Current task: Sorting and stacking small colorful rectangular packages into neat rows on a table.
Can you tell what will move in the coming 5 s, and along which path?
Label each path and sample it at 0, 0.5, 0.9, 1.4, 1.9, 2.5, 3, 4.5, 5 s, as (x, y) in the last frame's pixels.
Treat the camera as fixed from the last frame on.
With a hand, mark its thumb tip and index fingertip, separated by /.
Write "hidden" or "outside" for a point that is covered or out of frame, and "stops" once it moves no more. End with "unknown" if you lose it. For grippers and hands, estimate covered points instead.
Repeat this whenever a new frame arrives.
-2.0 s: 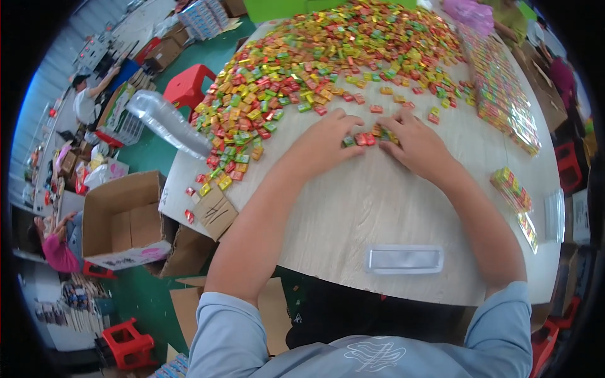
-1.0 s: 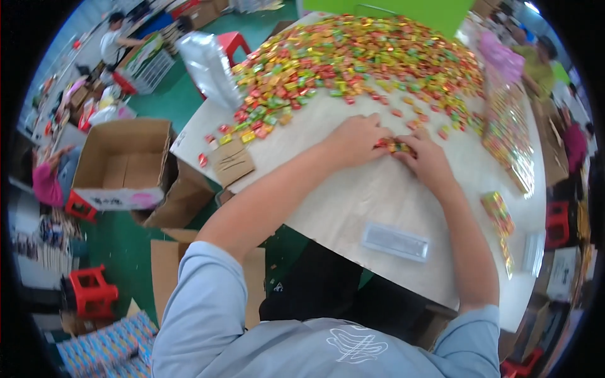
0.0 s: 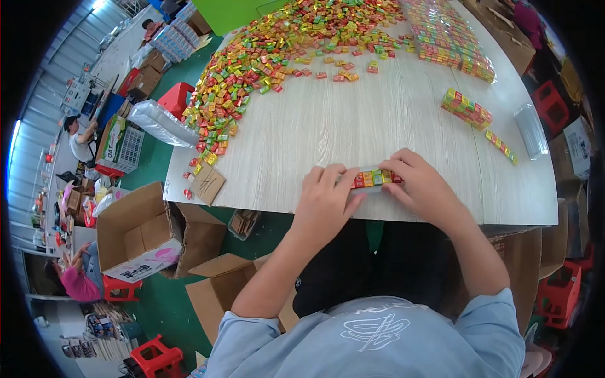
row of colorful wrapped candies: (372, 178) (368, 178) (370, 186) (368, 194) (371, 192) (381, 193) (392, 193) (501, 143) (501, 145)
clear plastic tray: (371, 185) (368, 179) (368, 185) (365, 193) (369, 195) (382, 195) (393, 195) (501, 144) (501, 147)
left hand: (358, 198)/(356, 173) (353, 210)/(347, 173) (341, 200)/(345, 183) (341, 200)/(344, 173) (355, 211)/(349, 198) (366, 209)/(365, 187) (362, 211)/(363, 180) (348, 183)/(356, 152) (347, 99)/(344, 82)
right hand: (390, 187)/(384, 168) (397, 202)/(389, 172) (395, 202)/(395, 181) (397, 205)/(398, 185) (397, 204)/(400, 190) (410, 205)/(413, 194) (421, 207)/(429, 196) (502, 145)/(500, 136) (373, 89)/(374, 82)

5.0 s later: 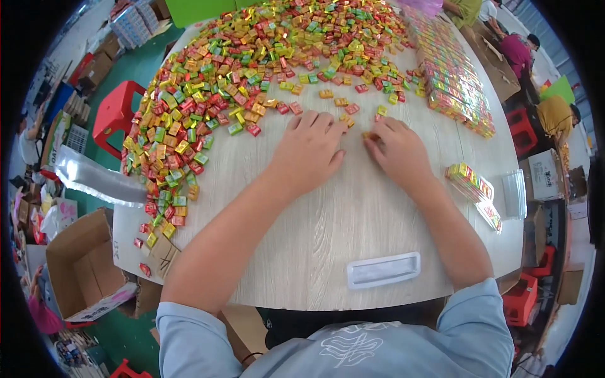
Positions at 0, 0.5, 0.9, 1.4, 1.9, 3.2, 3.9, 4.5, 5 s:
row of colorful wrapped candies: (369, 135) (381, 121) (393, 134) (392, 134) (386, 113) (369, 162) stops
right hand: (371, 141)/(374, 132) (385, 127)/(387, 118) (403, 141)/(395, 131) (394, 139)/(392, 130) (389, 118)/(387, 107) (392, 148)/(386, 138) (394, 142)/(386, 132) (405, 113)/(395, 99) (403, 100)/(403, 94)

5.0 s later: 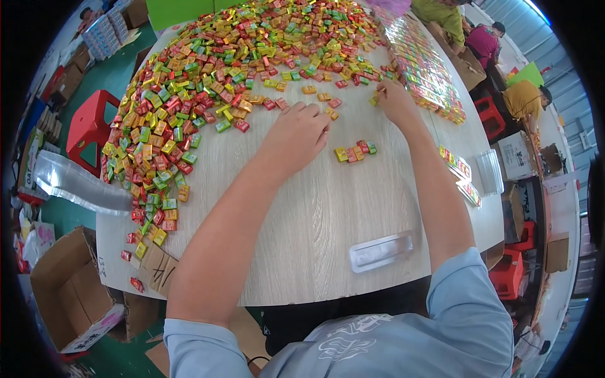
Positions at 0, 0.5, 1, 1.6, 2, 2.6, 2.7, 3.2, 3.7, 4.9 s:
row of colorful wrapped candies: (355, 152) (355, 152) (355, 152) (355, 152) (359, 147) (346, 156) (346, 163) (342, 187) (377, 241) (382, 239)
left hand: (323, 136)/(321, 130) (322, 133)/(323, 124) (322, 134)/(322, 124) (331, 151)/(331, 135) (343, 170)/(341, 142) (339, 165)/(341, 148) (337, 173)/(337, 156) (336, 202)/(330, 191) (367, 252)/(367, 235) (373, 260)/(365, 251)
right hand: (379, 93)/(378, 88) (373, 102)/(373, 93) (376, 110)/(373, 103) (374, 118)/(375, 111) (379, 154)/(370, 136) (359, 162)/(352, 146) (358, 170)/(351, 154) (356, 190)/(347, 179) (390, 246)/(386, 230) (393, 243)/(392, 224)

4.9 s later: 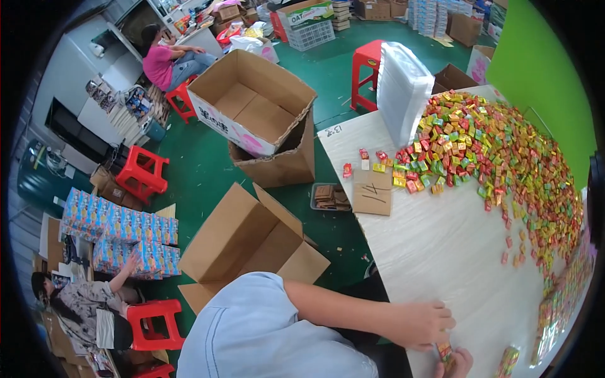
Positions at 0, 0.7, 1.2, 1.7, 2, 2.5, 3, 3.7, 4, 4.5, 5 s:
row of colorful wrapped candies: (444, 350) (429, 340) (431, 338) outside outside outside stops
clear plastic tray: (442, 352) (428, 341) (431, 340) outside outside outside stops
row of colorful wrapped candies: hidden hidden hidden hidden hidden hidden hidden (498, 254) (496, 253) (491, 256) (484, 263)
left hand: (427, 351)/(435, 341) (412, 337)/(424, 335) (413, 328)/(429, 322) (420, 333)/(441, 313) (420, 337)/(441, 321) (420, 348)/(443, 330) (417, 353)/(441, 334) (486, 233)/(500, 213) (483, 237)/(498, 215) (471, 267)/(486, 250) (473, 268)/(478, 258)
right hand: (439, 361)/(453, 352) (424, 357)/(438, 352) (424, 355)/(435, 356) outside outside outside (504, 273)/(512, 259) (492, 266)/(499, 253) (489, 265)/(495, 254) (487, 270)/(493, 255) (492, 277)/(491, 261)

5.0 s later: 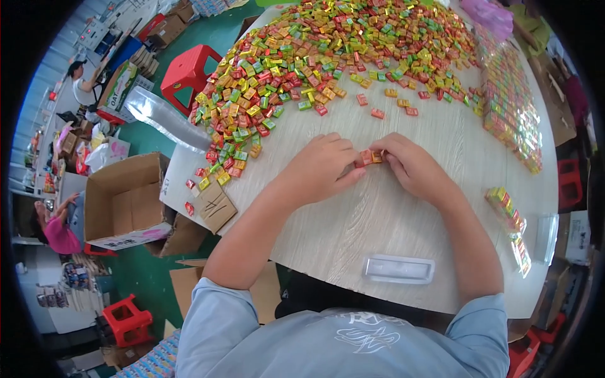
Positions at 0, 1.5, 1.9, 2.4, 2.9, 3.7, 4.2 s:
row of colorful wrapped candies: (370, 157) (370, 159) (372, 158) (372, 158) (372, 158) (372, 158) (348, 161)
left hand: (360, 173)/(358, 159) (358, 161)/(354, 150) (340, 127)/(329, 113) (342, 135)/(336, 129) (341, 153)/(336, 141) (342, 167)/(347, 149) (330, 172)/(335, 148)
right hand: (393, 158)/(376, 148) (385, 75)/(394, 74) (383, 78)/(390, 73) (392, 87)/(399, 82) (405, 150)/(411, 146) (382, 121)/(382, 114) (351, 162)/(351, 156)

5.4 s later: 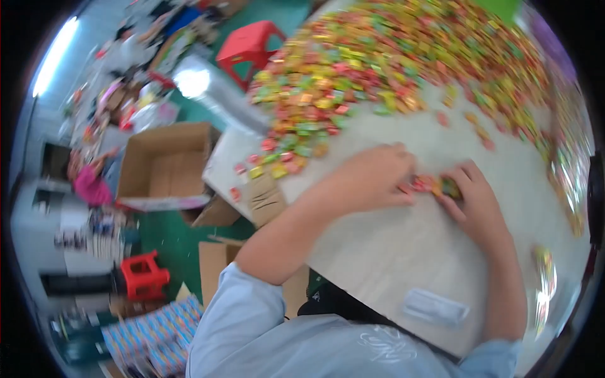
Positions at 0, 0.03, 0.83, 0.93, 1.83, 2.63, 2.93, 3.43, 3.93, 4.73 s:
row of colorful wrapped candies: (430, 185) (426, 185) (449, 185) (451, 186) (451, 187) (459, 181) (449, 187) (452, 296) (441, 300) (452, 308)
clear plastic tray: (436, 307) (436, 307) (436, 307) (436, 307) (436, 307) (436, 307) (436, 307) (436, 307) (435, 307) (448, 314)
left hand: (404, 198)/(408, 174) (407, 198)/(409, 176) (427, 189)/(426, 175) (429, 191)/(427, 176) (439, 192)/(437, 177) (446, 186)/(444, 173) (439, 190)/(435, 179) (435, 294)/(443, 284) (413, 308)/(428, 295) (426, 309)/(437, 295)
right hand: (444, 199)/(446, 177) (447, 199)/(448, 178) (465, 199)/(459, 174) (465, 199)/(459, 175) (456, 197)/(452, 175) (456, 188)/(457, 168) (445, 190)/(453, 176) (449, 299)/(464, 285) (443, 314)/(457, 302) (453, 316)/(468, 304)

